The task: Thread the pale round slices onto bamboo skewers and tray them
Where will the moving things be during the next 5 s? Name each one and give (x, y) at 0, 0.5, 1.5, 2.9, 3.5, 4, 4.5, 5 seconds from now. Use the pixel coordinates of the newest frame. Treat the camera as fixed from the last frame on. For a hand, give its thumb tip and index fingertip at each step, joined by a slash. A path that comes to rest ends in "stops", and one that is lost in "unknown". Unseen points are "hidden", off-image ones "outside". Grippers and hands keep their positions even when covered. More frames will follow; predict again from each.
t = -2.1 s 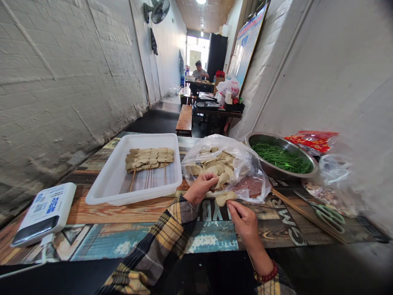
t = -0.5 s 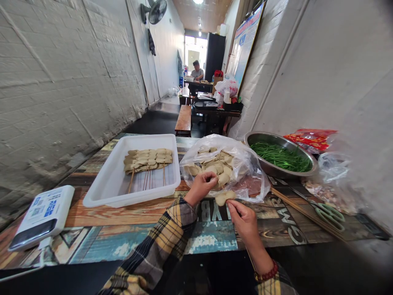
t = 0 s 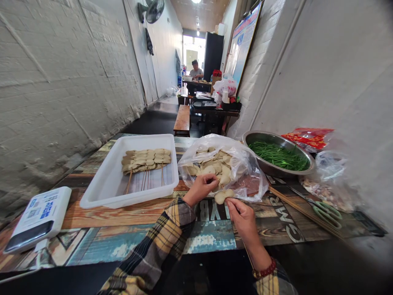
bamboo skewer with pale slices: (227, 200) (225, 199) (224, 201) (228, 194) (213, 179) (213, 180) (216, 182) (216, 182)
pale round slice: (215, 175) (216, 178) (220, 183) (223, 179) (212, 170) (213, 170) (216, 172) (216, 173)
right hand: (228, 202)/(223, 201) (227, 202)/(222, 201) (226, 205)/(221, 204) (230, 196)/(224, 198) (211, 181)/(207, 182) (213, 184)/(208, 186) (216, 184)/(211, 187) (217, 183)/(211, 186)

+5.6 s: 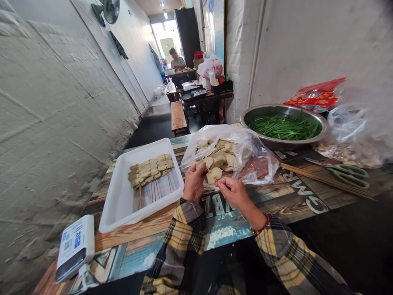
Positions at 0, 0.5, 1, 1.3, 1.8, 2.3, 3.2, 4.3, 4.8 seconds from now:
bamboo skewer with pale slices: (217, 182) (219, 181) (221, 181) (226, 185) (244, 194) (242, 194) (241, 193) (239, 199) (238, 198)
pale round slice: (213, 174) (216, 173) (218, 173) (223, 178) (237, 181) (236, 181) (235, 181) (231, 188) (230, 187)
left hand: (206, 163)/(206, 163) (211, 165)/(209, 166) (213, 166)/(211, 167) (222, 170)/(220, 174) (209, 166)/(210, 165) (210, 171)/(208, 168) (209, 174)/(209, 171) (217, 173)/(212, 170) (217, 172)/(213, 170)
right hand: (218, 182)/(216, 189) (219, 181)/(217, 187) (220, 181)/(218, 187) (229, 185)/(226, 190) (247, 197)/(243, 201) (246, 198)/(243, 203) (245, 197)/(242, 202) (243, 203)/(239, 207) (242, 202)/(239, 206)

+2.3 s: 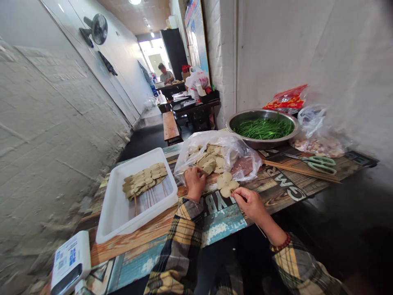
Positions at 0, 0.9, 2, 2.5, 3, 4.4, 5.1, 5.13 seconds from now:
pale round slice: (225, 180) (225, 181) (221, 187) stops

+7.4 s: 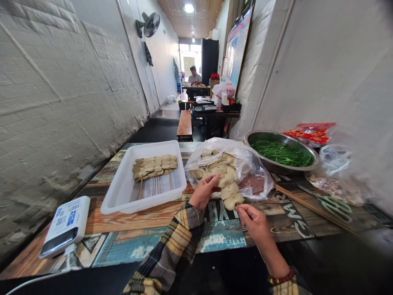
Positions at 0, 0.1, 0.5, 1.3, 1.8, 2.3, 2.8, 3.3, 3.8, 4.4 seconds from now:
left hand: (221, 178)/(223, 179) (221, 178)/(225, 180) (222, 181)/(223, 181) (222, 180)/(221, 186) (219, 176)/(220, 177) (226, 184)/(223, 182) (228, 185)/(218, 191) (217, 176)/(219, 177) (221, 179)/(219, 182) (229, 185)/(230, 180)

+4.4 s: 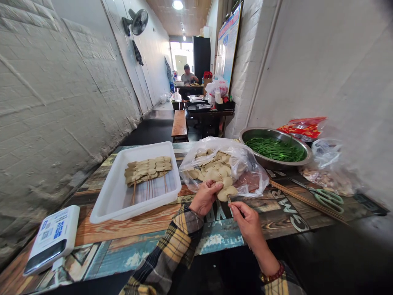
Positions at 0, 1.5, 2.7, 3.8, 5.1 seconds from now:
bamboo skewer with pale slices: (230, 201) (234, 203) (228, 204) (238, 200) (227, 207)
pale round slice: (227, 192) (232, 196) (225, 195) (235, 192) (223, 198)
pale round slice: (225, 184) (231, 189) (220, 182) (232, 179) (216, 188)
pale round slice: hidden hidden (197, 175) (201, 175) (206, 172)
left hand: (224, 185)/(226, 180) (229, 189)/(227, 184) (216, 179)/(216, 184) (205, 181)/(205, 178) (207, 173)/(203, 170)
right hand: (232, 205)/(228, 208) (234, 206)/(231, 213) (230, 209)/(228, 216) (239, 204)/(235, 209) (230, 211)/(227, 217)

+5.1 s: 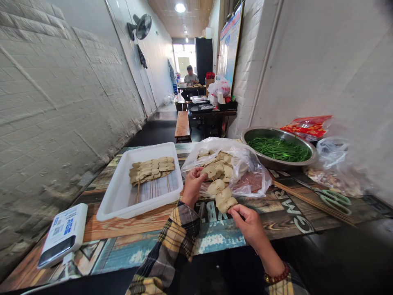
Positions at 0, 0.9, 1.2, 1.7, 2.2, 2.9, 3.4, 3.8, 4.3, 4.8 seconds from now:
pale round slice: (208, 172) (211, 173) (213, 173) (216, 172) (214, 172) stops
left hand: (208, 173)/(204, 170) (211, 175)/(208, 169) (212, 175)/(210, 168) (216, 178)/(214, 168) (212, 175)/(210, 168) (208, 173)/(208, 174) stops

